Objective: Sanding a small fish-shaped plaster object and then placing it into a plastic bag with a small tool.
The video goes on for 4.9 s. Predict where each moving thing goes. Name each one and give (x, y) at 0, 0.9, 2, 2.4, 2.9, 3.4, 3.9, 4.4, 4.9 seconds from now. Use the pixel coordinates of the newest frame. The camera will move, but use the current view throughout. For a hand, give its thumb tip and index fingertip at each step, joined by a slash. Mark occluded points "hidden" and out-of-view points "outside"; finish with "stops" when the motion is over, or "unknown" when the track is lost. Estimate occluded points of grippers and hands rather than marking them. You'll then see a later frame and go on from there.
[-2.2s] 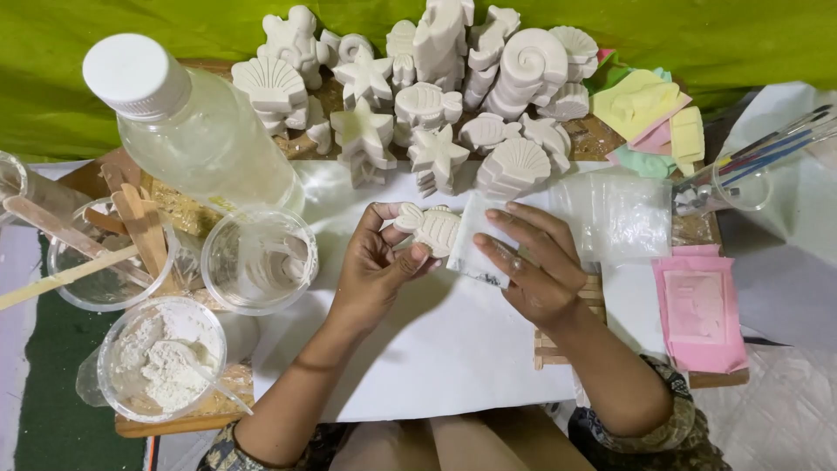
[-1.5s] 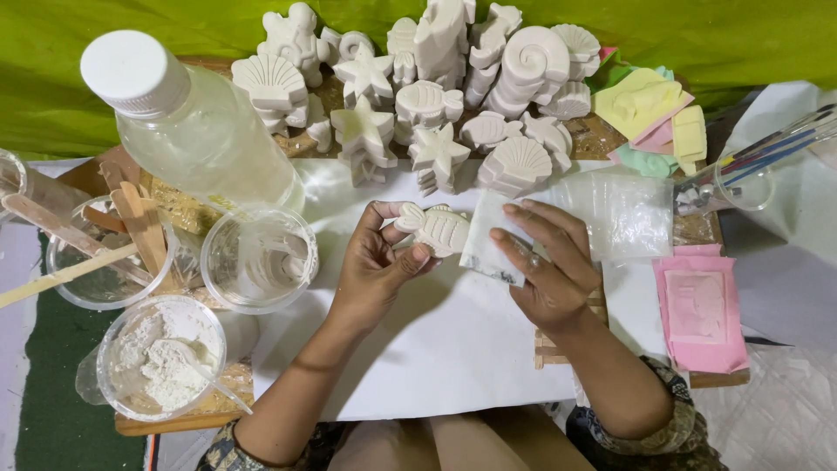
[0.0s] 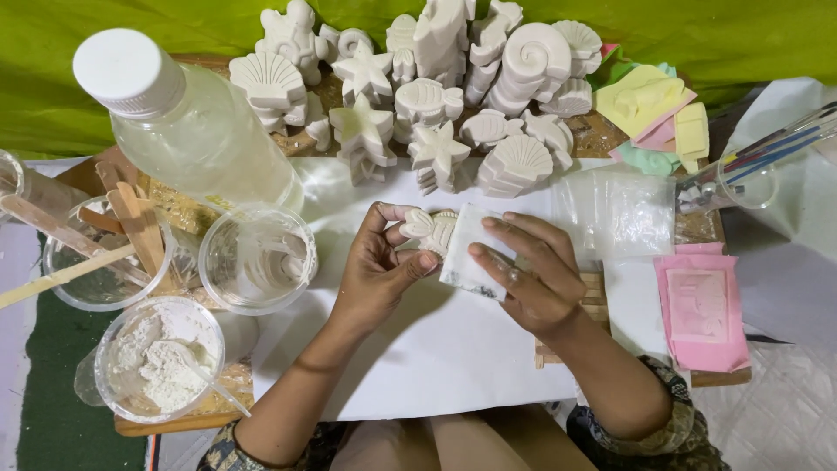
white plaster fish: (435, 232) (436, 234) (440, 245) (439, 245) (440, 246) (452, 261) (463, 270) (458, 274) (462, 281)
folded piece of sandpaper: (477, 253) (474, 252) (480, 249) (478, 249) (478, 251) (493, 254) (505, 228) (500, 248) (504, 243)
left hand: (431, 251)/(416, 218) (437, 259)/(418, 223) (443, 274)/(421, 230) (444, 274)/(423, 230) (443, 276)/(423, 232) (437, 274)/(444, 232) (437, 273)/(451, 234) (434, 265)/(459, 243) (440, 271)/(466, 249)
right hand: (481, 255)/(465, 250) (480, 250)/(463, 244) (473, 242)/(464, 239) (479, 244)/(466, 240) (482, 251)/(465, 244) (488, 252)/(479, 243) (510, 222)/(492, 213) (494, 247)/(485, 238) (488, 249)/(484, 232)

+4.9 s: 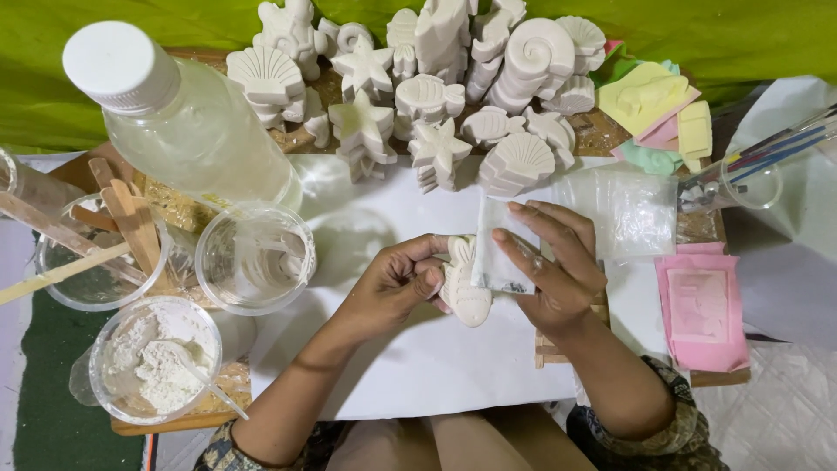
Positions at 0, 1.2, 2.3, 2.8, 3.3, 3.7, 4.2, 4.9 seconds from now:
white plaster fish: (463, 281) (460, 284) (447, 268) (449, 239) (457, 256) (465, 269) (452, 260) (443, 244)
folded piece of sandpaper: (506, 245) (493, 257) (480, 268) (499, 295) (506, 232) (511, 229) (500, 244) (491, 251)
left hand: (441, 271)/(467, 250) (450, 270)/(471, 248) (447, 256)/(466, 232) (422, 234)/(447, 213) (435, 252)/(458, 226) (445, 264)/(470, 235) (433, 254)/(457, 222) (433, 256)/(446, 228)
right hand: (490, 250)/(486, 233) (484, 256)/(476, 249) (465, 263)/(461, 265) (492, 302)/(485, 295) (495, 233)/(488, 222) (503, 228)/(491, 215) (491, 237)/(480, 234) (487, 243)/(473, 236)

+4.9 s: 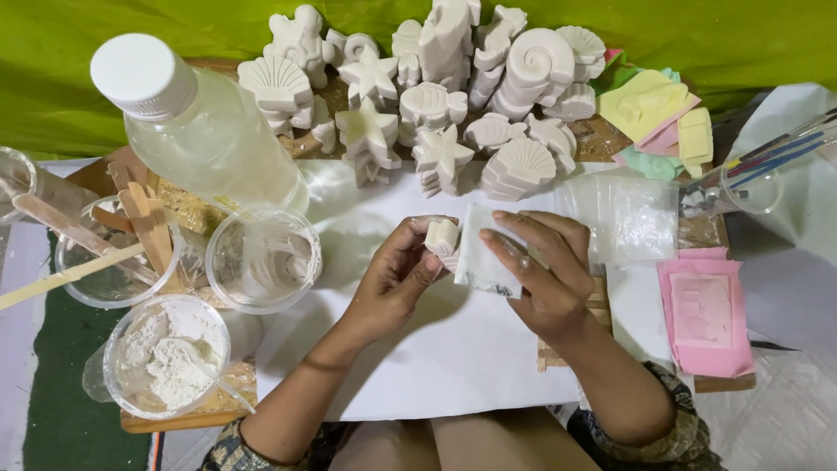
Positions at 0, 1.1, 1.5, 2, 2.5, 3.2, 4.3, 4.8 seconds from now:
white plaster fish: (446, 245) (433, 213) (430, 208) (434, 221) (434, 230) (448, 249) stops
folded piece of sandpaper: (492, 250) (530, 224) (517, 239) (531, 260) (495, 250) (480, 268) (485, 273) (500, 248)
left hand: (436, 257)/(449, 230) (417, 234)/(391, 200) (426, 229)/(397, 177) (414, 243)/(428, 194) (389, 239)/(440, 221) (421, 272)/(458, 219) (427, 275)/(459, 210) (423, 276)/(453, 218)
right hand: (488, 243)/(474, 236) (529, 234)/(513, 230) (514, 244)/(500, 245) (527, 263)/(511, 258) (515, 254)/(503, 250) (481, 263)/(466, 268) (486, 267)/(474, 272) (500, 234)/(493, 244)

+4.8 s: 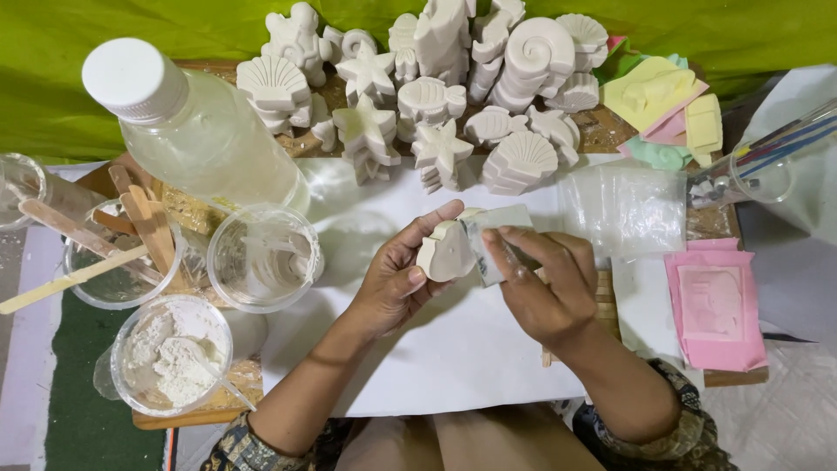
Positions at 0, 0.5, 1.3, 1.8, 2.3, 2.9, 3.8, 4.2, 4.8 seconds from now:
folded piece of sandpaper: (498, 243) (514, 249) (520, 231) (512, 237) (521, 242) (517, 245) (502, 252) (500, 243) (505, 237)
left hand: (421, 273)/(452, 213) (434, 277)/(454, 203) (418, 268)/(460, 203) (426, 268)/(462, 215) (419, 258)/(455, 217) (412, 257)/(449, 212) (421, 264)/(450, 208) stops
right hand: (497, 230)/(491, 239) (511, 237)/(497, 243) (514, 220)/(506, 229) (503, 234)/(494, 237) (507, 237)/(503, 246) (504, 243)/(493, 248) (512, 240)/(489, 240) (510, 236)/(487, 229) (516, 230)/(489, 223)

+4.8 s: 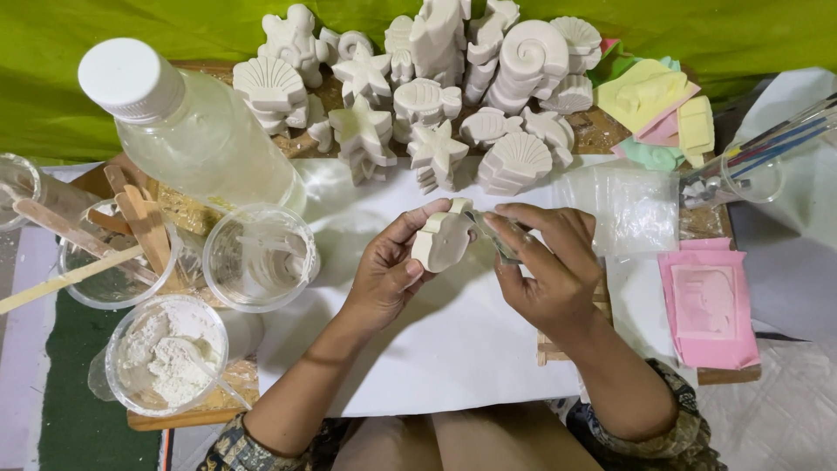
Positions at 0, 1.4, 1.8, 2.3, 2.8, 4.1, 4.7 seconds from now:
white plaster fish: (443, 237) (432, 224) (432, 222) (434, 224) stops
folded piece of sandpaper: (500, 235) (483, 259) (478, 270) (487, 255) (496, 260) (494, 239) (494, 238)
left hand: (419, 264)/(440, 204) (421, 265)/(425, 192) (427, 264)/(423, 189) (431, 267)/(425, 193) (429, 264)/(422, 191) (419, 260)/(428, 201) (422, 262)/(427, 196)
right hand: (510, 229)/(484, 222) (498, 253)/(472, 245) (490, 266)/(466, 258) (501, 250)/(478, 241) (505, 255)/(480, 248) (506, 233)/(481, 226) (504, 232)/(486, 227)

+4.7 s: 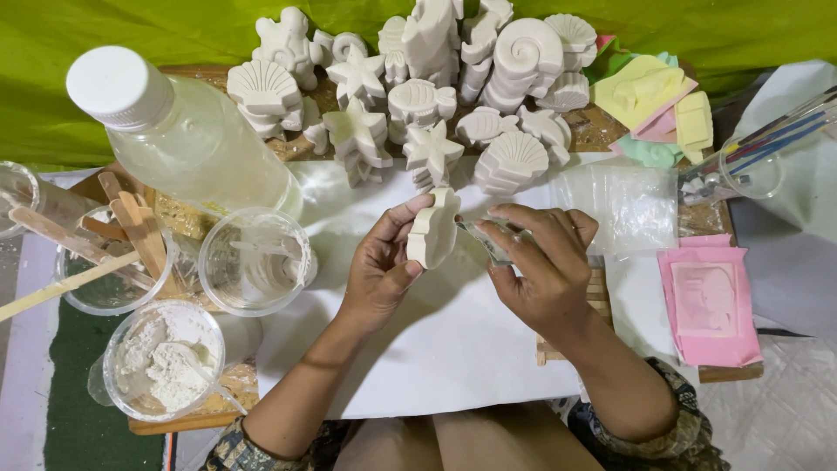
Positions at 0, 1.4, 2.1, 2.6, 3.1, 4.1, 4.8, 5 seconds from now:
folded piece of sandpaper: (488, 238) (474, 261) (532, 221) (504, 222) (504, 223) (501, 235) (495, 230) (490, 244)
left hand: (417, 263)/(422, 197) (428, 261)/(416, 194) (411, 255)/(430, 198) (416, 258)/(441, 203) (421, 262)/(444, 204) (418, 262)/(439, 204) (418, 263)/(433, 205) (418, 262)/(429, 205)
right hand: (498, 232)/(479, 228) (487, 258)/(462, 250) (540, 219)/(518, 208) (510, 213)/(493, 208) (508, 212)/(493, 210) (511, 227)/(487, 225) (507, 227)/(480, 220) (501, 238)/(475, 233)

